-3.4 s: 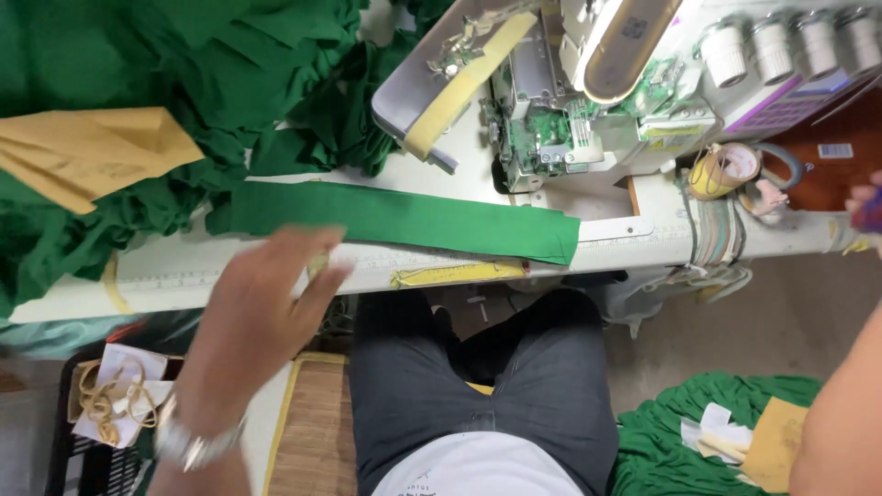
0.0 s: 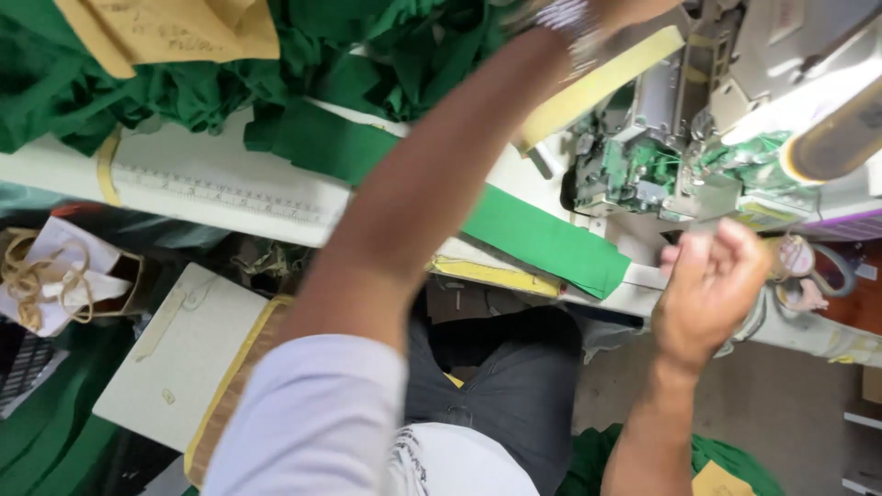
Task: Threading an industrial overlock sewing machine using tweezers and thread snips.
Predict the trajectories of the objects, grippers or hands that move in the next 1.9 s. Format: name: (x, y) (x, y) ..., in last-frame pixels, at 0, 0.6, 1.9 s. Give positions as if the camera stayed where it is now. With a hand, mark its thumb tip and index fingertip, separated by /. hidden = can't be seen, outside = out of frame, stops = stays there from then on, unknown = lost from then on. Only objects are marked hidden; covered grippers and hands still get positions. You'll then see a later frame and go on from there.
right hand: (701, 242)/(719, 229) (614, 256)/(639, 233) (733, 337)/(734, 325)

